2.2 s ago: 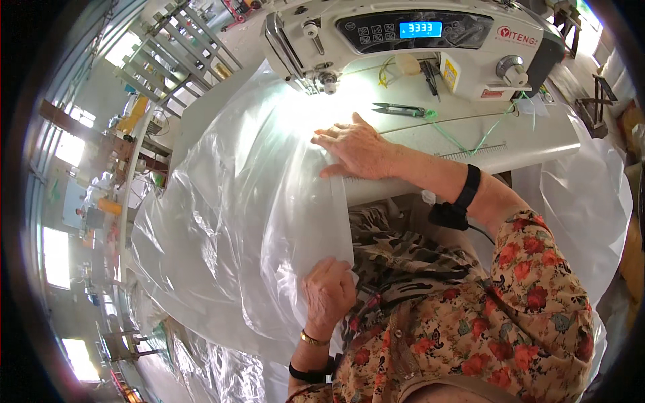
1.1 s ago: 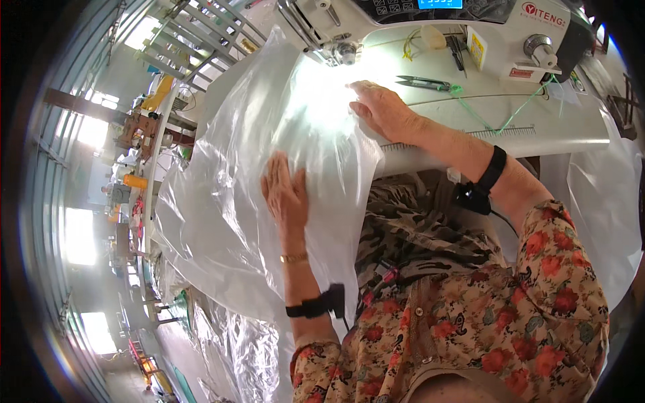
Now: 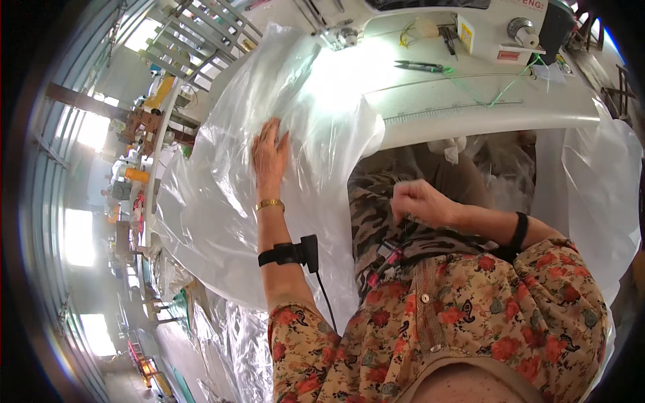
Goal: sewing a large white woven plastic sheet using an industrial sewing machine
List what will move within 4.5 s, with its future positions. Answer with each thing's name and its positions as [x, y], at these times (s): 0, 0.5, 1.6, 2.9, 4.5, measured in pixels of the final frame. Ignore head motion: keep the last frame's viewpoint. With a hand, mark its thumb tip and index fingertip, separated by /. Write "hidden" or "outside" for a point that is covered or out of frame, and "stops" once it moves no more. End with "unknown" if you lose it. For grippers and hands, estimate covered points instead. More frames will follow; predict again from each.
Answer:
large white woven plastic sheet with clear liner: [272, 166] [276, 161] [275, 187] [281, 185] [287, 213]
left hand: [286, 133]/[277, 120] [284, 136]/[275, 122] [342, 197]/[334, 191] [356, 232]/[361, 231] [365, 249]/[361, 230]
right hand: [393, 208]/[393, 209] [381, 238]/[370, 232] [391, 208]/[386, 214] [375, 277]/[372, 267] [354, 127]/[352, 106]

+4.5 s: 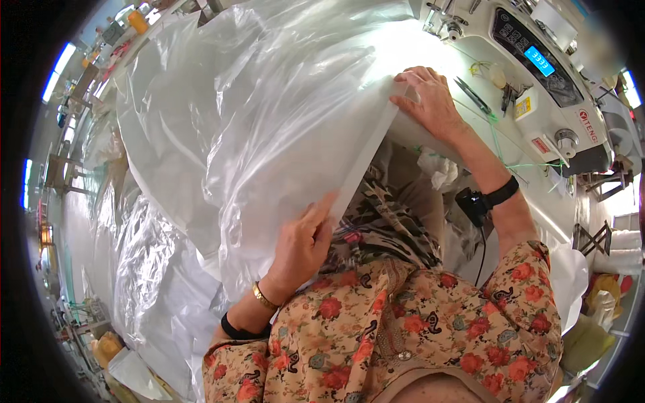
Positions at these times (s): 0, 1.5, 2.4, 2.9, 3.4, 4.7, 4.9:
large white woven plastic sheet with clear liner: [267, 136] [271, 66] [274, 98] [281, 63] [283, 67] [266, 82] [260, 92]
left hand: [328, 223]/[335, 201] [401, 67]/[392, 74] [303, 196]/[306, 178] [226, 124]/[225, 115] [369, 127]/[369, 105] [323, 138]/[325, 109] [327, 160]/[339, 120]
right hand: [391, 100]/[400, 82] [409, 85]/[406, 70] [391, 160]/[385, 159] [358, 161]/[353, 159] [360, 167]/[353, 166] [346, 187]/[341, 185] [347, 187]/[343, 191]

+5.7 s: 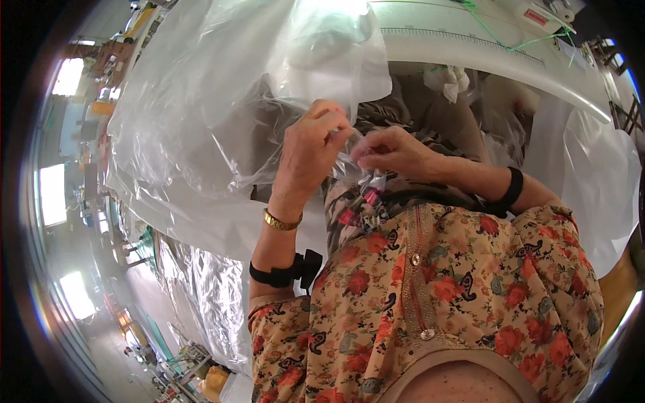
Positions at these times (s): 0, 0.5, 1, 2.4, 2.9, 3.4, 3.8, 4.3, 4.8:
large white woven plastic sheet with clear liner: [232, 96] [245, 86] [245, 72] [252, 73] [256, 76] [259, 79] [256, 79] [253, 85] [239, 82]
left hand: [346, 130]/[343, 124] [348, 137]/[344, 109] [334, 119]/[334, 108] [366, 132]/[363, 123] [370, 140]/[372, 130] [383, 149]/[377, 135] [306, 134]/[297, 122] [383, 203]/[373, 177] [380, 115]/[395, 113]
right hand: [362, 163]/[359, 162] [360, 121]/[356, 116] [350, 99]/[343, 93] [372, 108]/[362, 118] [378, 101]/[375, 129] [374, 113]/[374, 134] [381, 111]/[377, 132] [381, 118]/[382, 137] [388, 135]/[394, 141]

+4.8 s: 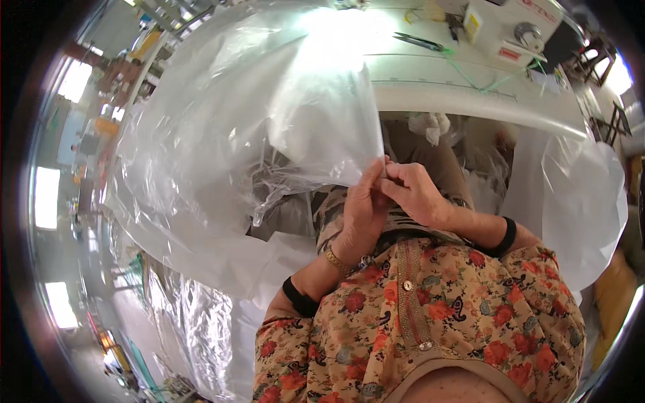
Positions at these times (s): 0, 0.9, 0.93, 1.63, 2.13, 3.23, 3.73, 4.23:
large white woven plastic sheet with clear liner: [242, 126] [239, 154] [240, 155] [250, 122] [254, 104] [213, 87] [201, 105] [196, 103]
left hand: [371, 163]/[384, 160] [370, 164]/[376, 168] [370, 164]/[376, 168] [369, 187]/[374, 172] [366, 187]/[375, 183] [346, 77]/[346, 82] [344, 57]/[340, 55] [281, 71]/[291, 56]
right hand: [378, 182]/[384, 188] [382, 175]/[395, 175] [379, 169]/[392, 170] [367, 151]/[365, 166] [358, 73]/[362, 59] [353, 69]/[359, 64] [356, 59]/[358, 54] [361, 62]/[362, 55]

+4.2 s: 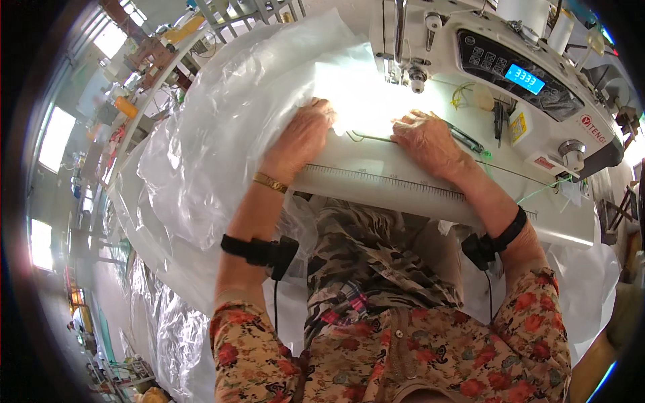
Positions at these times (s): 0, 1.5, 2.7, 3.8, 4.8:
large white woven plastic sheet with clear liner: [237, 136] [249, 155] [248, 142] [242, 148] [226, 170]
left hand: [324, 128]/[336, 115] [382, 120]/[376, 119] [370, 120]/[376, 115] [367, 117]/[369, 114] [123, 280]/[105, 297]
right hand: [398, 138]/[401, 132] [398, 127]/[399, 118] [402, 125]/[406, 122] [406, 128]/[411, 126] [418, 108]/[419, 104]

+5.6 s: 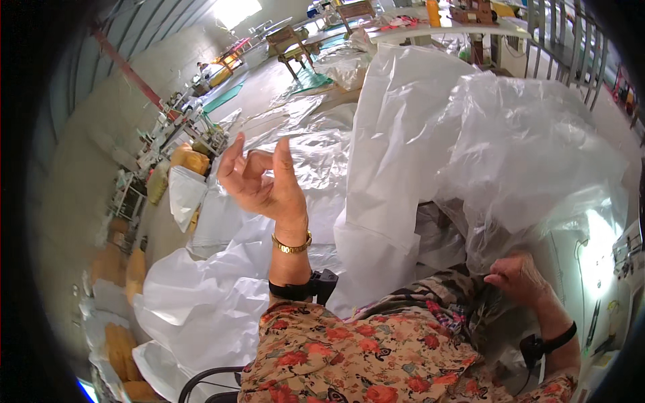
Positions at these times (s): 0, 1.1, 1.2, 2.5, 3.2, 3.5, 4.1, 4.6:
left hand: [284, 141]/[245, 140] [301, 157]/[264, 156] [301, 158]/[263, 157] [260, 169]/[212, 179] [220, 191]/[191, 201] [205, 195]/[182, 195] [247, 190]/[308, 126] [263, 196]/[359, 134]

